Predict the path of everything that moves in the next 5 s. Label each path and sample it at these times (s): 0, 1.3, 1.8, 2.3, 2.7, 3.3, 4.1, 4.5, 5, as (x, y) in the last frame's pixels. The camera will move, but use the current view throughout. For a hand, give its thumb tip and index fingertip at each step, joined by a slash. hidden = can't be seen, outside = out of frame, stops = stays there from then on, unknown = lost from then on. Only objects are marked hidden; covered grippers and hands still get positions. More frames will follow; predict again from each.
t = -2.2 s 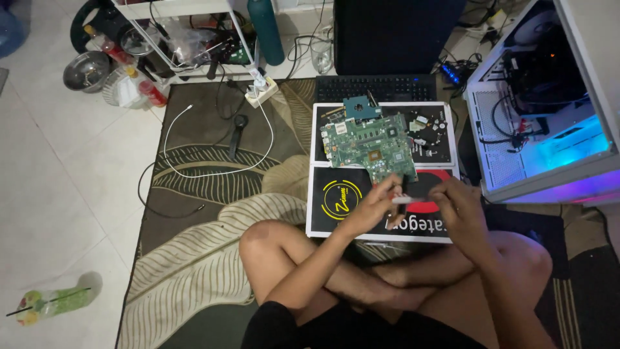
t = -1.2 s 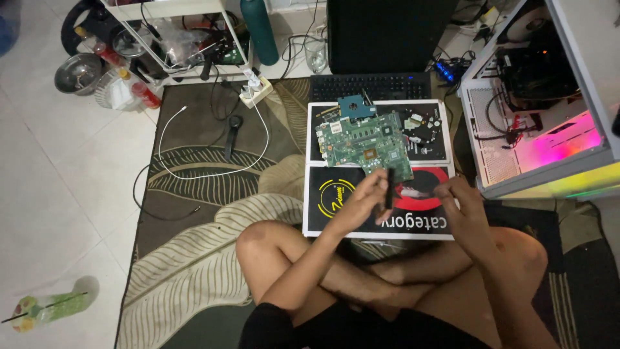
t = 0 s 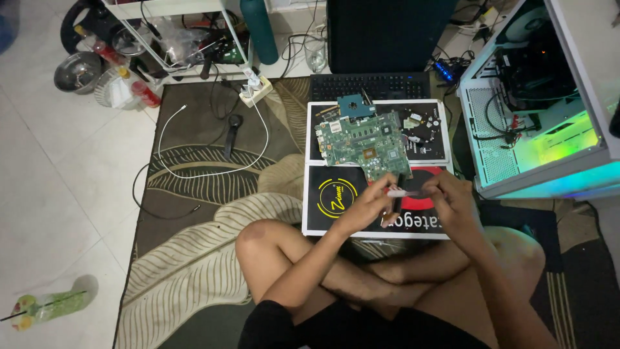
laptop heatsink with copper heat pipe: (396, 202) (384, 194) (389, 195) (391, 199) (394, 200) (390, 194) (394, 199) (391, 197) (388, 193)
left hand: (391, 193)/(397, 187) (377, 180)/(388, 179) (381, 180)/(389, 177) (388, 186)/(393, 181) (388, 196)/(394, 181) (381, 180)/(388, 176) (389, 188)/(396, 180) (388, 185)/(394, 177) (381, 180)/(388, 176)

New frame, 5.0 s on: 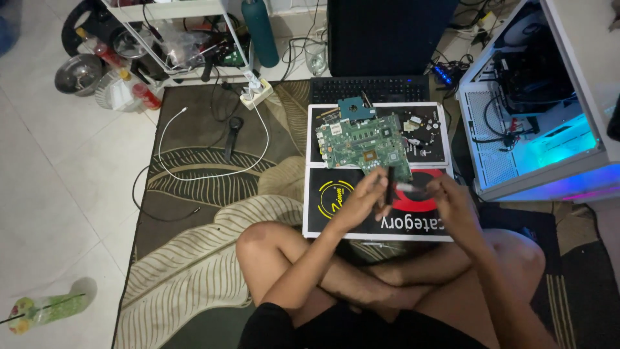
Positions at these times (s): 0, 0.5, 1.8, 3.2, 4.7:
toothbrush with red and white bristles: (425, 190) (419, 194) (410, 196) (415, 197) (407, 204)
right hand: (436, 186)/(429, 196) (425, 186)/(421, 197) (418, 185)/(415, 194) (422, 187)/(420, 197) (415, 195)/(416, 203)

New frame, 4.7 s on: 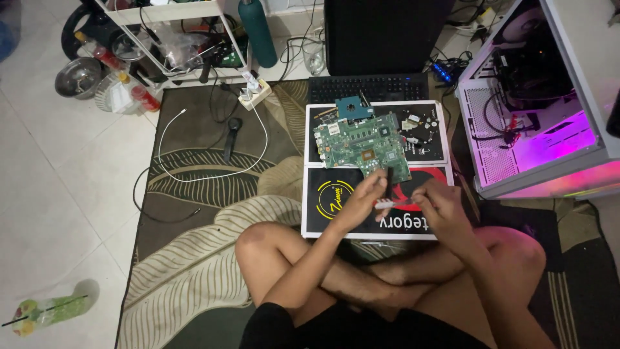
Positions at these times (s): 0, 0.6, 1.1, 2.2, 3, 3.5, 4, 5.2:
laptop heatsink with copper heat pipe: (388, 196) (380, 191) (388, 201) (386, 198) (372, 190) (391, 202) (384, 198) (393, 196)
toothbrush with red and white bristles: (405, 203) (420, 193) (407, 196) (423, 184) (431, 178) (411, 190) (419, 181) (423, 197)
left hand: (381, 180)/(389, 180) (373, 177)/(381, 181) (387, 196)/(390, 184) (382, 187)/(387, 182) (365, 176)/(374, 174) (386, 191)/(391, 185) (378, 183)/(384, 184) (405, 206)/(401, 194)
right hand: (413, 193)/(414, 202) (433, 188)/(429, 196) (415, 188)/(414, 195) (431, 180)/(428, 187) (440, 175)/(436, 185) (419, 182)/(416, 191) (431, 175)/(426, 186) (406, 196)/(411, 187)

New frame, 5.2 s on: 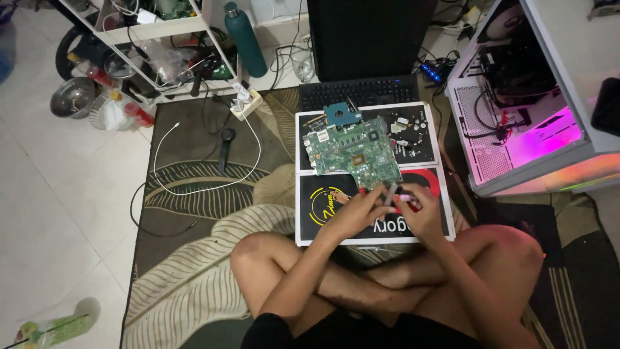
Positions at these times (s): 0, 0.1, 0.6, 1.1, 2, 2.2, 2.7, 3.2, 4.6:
laptop heatsink with copper heat pipe: (380, 201) (381, 199) (392, 197) (379, 195) (364, 190) (365, 190) (362, 192) (363, 193) (368, 194)
toothbrush with red and white bristles: (411, 200) (412, 198) (441, 193) (434, 200) (386, 192) (388, 196) (387, 196) (397, 182) (395, 197)
left hand: (390, 211)/(386, 199) (393, 211)/(386, 196) (385, 224)/(392, 205) (375, 192)/(366, 183) (364, 196)/(367, 188) (364, 195)/(368, 188) (364, 195)/(366, 188) (365, 195)/(368, 187) (372, 202)/(373, 187)
right hand: (394, 199)/(398, 190) (394, 197)/(396, 191) (416, 183)/(416, 195) (413, 188)/(411, 189) (399, 202)/(392, 194) (402, 202)/(396, 197) (406, 203)/(395, 199) (414, 193)/(402, 189) (396, 204)/(399, 201)

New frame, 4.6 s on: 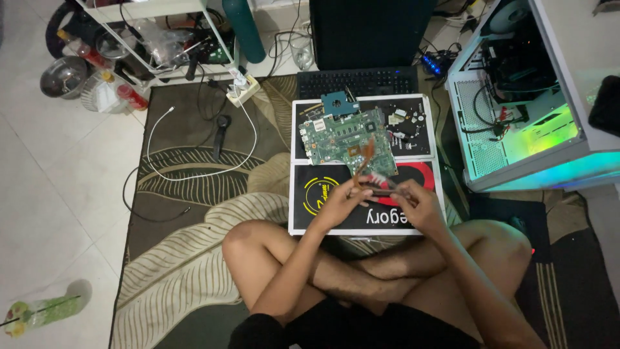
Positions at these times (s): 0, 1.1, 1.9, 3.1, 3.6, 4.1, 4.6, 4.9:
toothbrush with red and white bristles: (393, 190) (393, 178) (412, 181) (386, 172) (386, 177) (377, 188) (376, 188) (386, 180)
left hand: (369, 194)/(371, 179) (364, 190)/(362, 180) stops
right hand: (394, 197)/(397, 194) (400, 187)/(398, 187) (402, 190)/(406, 182) (397, 185)/(392, 176) (401, 192)/(390, 182) (396, 197)/(386, 195) (397, 196)/(386, 188) (405, 190)/(393, 184)

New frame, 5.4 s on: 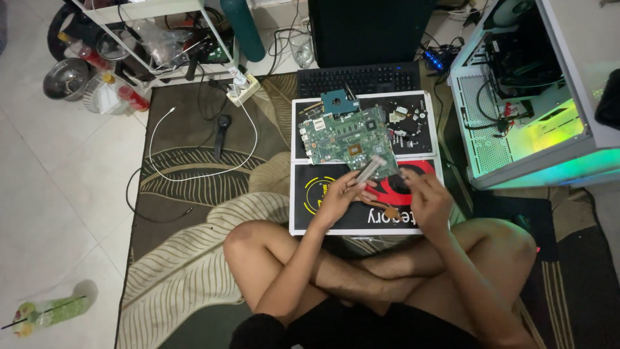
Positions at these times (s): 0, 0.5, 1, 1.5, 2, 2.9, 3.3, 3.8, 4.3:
toothbrush with red and white bristles: (396, 171) (396, 169) (386, 176) (386, 176) (405, 160) (405, 157) (403, 159) (430, 165) (430, 164)
left hand: (367, 184)/(368, 168) (368, 185)/(368, 169) (368, 185)/(369, 168) (368, 185)/(369, 168) (366, 185)/(368, 169) (365, 179)/(368, 168) (362, 179)/(366, 168) (365, 182)/(368, 180) (363, 163)/(380, 164)
right hand: (412, 183)/(401, 175) (412, 184)/(403, 173) (408, 189)/(394, 182) (399, 190)/(391, 182) (413, 176)/(411, 166) (412, 175)/(411, 167) (412, 174)/(411, 166) (430, 173)/(430, 169) (429, 173)/(426, 172)

